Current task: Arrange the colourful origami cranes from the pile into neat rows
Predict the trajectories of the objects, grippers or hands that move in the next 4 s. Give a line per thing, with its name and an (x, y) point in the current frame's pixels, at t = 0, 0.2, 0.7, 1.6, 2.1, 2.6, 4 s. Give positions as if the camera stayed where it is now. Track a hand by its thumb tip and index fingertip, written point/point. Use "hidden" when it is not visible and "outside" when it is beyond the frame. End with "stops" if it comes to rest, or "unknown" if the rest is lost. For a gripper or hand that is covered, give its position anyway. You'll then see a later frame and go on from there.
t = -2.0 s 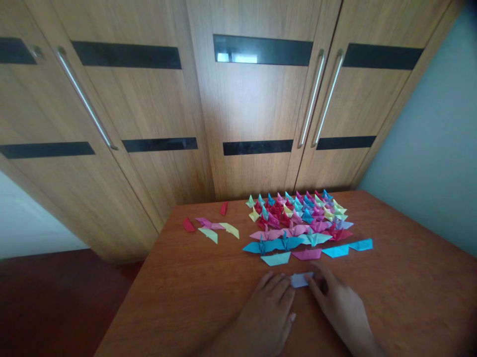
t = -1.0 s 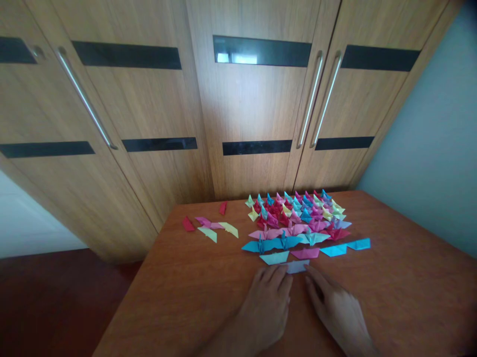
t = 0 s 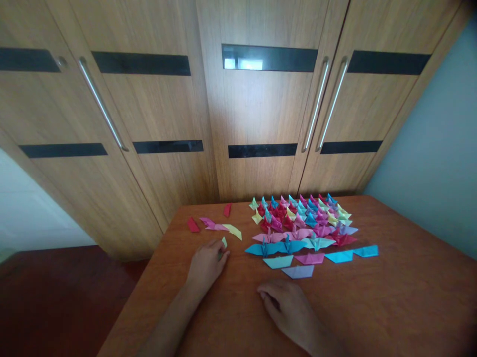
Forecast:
light green paper boat: (222, 243) (220, 246) (221, 247) (277, 271) (337, 270) (333, 271) (331, 269)
left hand: (226, 252)/(224, 254) (221, 250)/(217, 244) (215, 250)/(219, 250) (269, 283)/(264, 289) (264, 272)/(267, 286) (263, 270)/(266, 285) (198, 230)/(194, 221)
right hand: (268, 294)/(257, 298) (268, 295)/(257, 298) (268, 293)/(258, 297) (284, 270)/(285, 282) (342, 268)/(346, 280) (339, 270)/(348, 287) (269, 287)/(277, 302)

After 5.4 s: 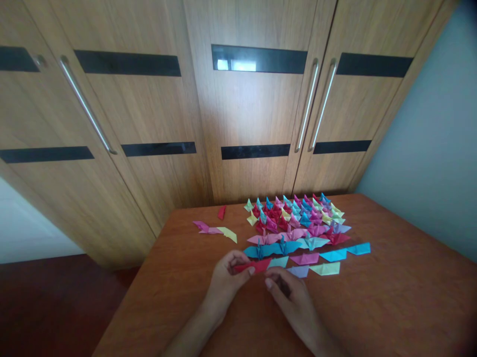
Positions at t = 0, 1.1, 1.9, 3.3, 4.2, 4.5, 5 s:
red paper boat: (253, 266) (354, 265) stops
magenta paper boat: (201, 225) (201, 225) (201, 225) (200, 230) (193, 236) (188, 231) (275, 293)
left hand: (255, 268)/(248, 264) (252, 267)/(253, 271) (250, 271)/(253, 273) (201, 235)/(202, 228) (184, 243)/(189, 235) (182, 237)/(184, 230) (261, 296)/(276, 291)
right hand: (269, 280)/(265, 283) (362, 262)/(367, 275) (361, 260)/(370, 271) (267, 297)/(275, 313) (269, 296)/(276, 312) (270, 294)/(277, 310) (301, 290)/(301, 301)

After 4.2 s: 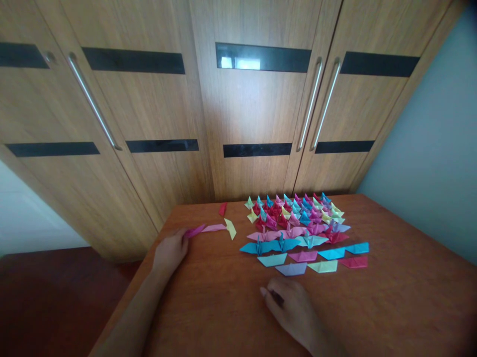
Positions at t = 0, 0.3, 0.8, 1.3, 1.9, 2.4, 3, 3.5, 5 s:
magenta paper boat: (195, 231) (190, 226) (271, 285) (278, 287) (282, 281) (281, 279) (276, 279) stops
light pink paper boat: (214, 228) (214, 228) (214, 228) (214, 228) (214, 228) (214, 228) (216, 228) (213, 234) (278, 284)
left hand: (185, 238)/(190, 230) (183, 231)/(186, 225) (259, 290)/(274, 285) (279, 323)/(287, 300) (294, 332)/(293, 294) (277, 310)/(284, 281) (216, 233)/(217, 225) (209, 234)/(212, 231) (273, 283)/(274, 286)
right hand: (266, 289)/(273, 305) (268, 287)/(274, 304) (298, 285)/(298, 295) (293, 289)/(297, 299) (297, 285)/(296, 292) (296, 283)/(297, 290) (294, 286)/(297, 299) (292, 288)/(296, 299) (281, 285)/(285, 300)

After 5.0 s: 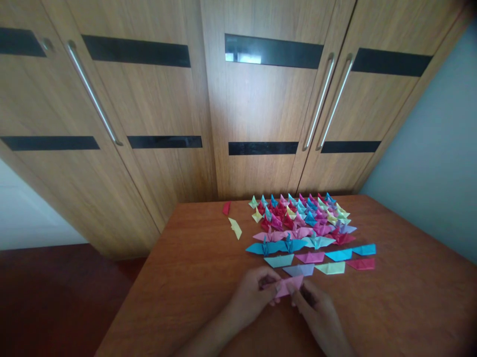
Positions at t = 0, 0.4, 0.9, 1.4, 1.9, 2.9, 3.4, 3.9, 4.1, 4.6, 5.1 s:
light pink paper boat: (288, 287) (310, 282) (323, 283) stops
yellow paper boat: (236, 228) (236, 228) (236, 228) (236, 228) (237, 228) (235, 241) (232, 242) (245, 244) (265, 271) (295, 284) (368, 281)
left hand: (282, 285)/(283, 288) (287, 285)/(289, 284) (268, 269)/(271, 269) (266, 266)/(269, 266) (235, 242)/(238, 236) (223, 247)/(236, 250) (230, 247)/(231, 242) (244, 252)/(242, 250) (267, 279)/(262, 275) (294, 290)/(291, 284) (269, 269)/(272, 269)
right hand: (290, 287)/(294, 302) (323, 279)/(324, 293) (335, 283)/(346, 302) (336, 282)/(342, 294) (281, 285)/(290, 301) (269, 297)/(278, 313) (270, 297)/(278, 312) (273, 291)/(276, 304) (276, 286)/(272, 279) (298, 284)/(297, 288) (375, 278)/(379, 270)

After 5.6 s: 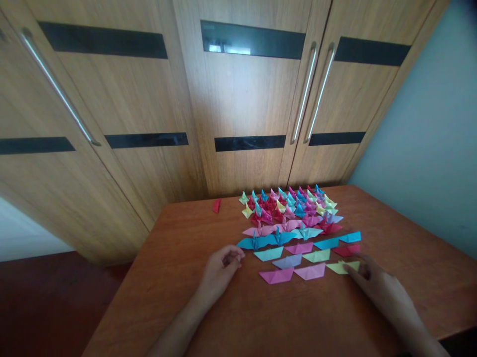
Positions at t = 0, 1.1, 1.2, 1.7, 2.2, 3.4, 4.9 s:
red paper boat: (217, 205) (217, 205) (217, 205) (217, 206) (219, 209) (244, 269) hidden
left hand: (242, 257)/(244, 258) (219, 232)/(218, 225) (218, 227)/(215, 218) (222, 211)/(218, 204) (219, 214)/(218, 213) (243, 262)/(243, 273) (235, 261)/(235, 263)
right hand: (350, 267)/(352, 261) (254, 278)/(246, 279) (241, 289)/(232, 294) (243, 292)/(233, 294) (247, 289)/(236, 290) (253, 265)/(251, 265) unknown

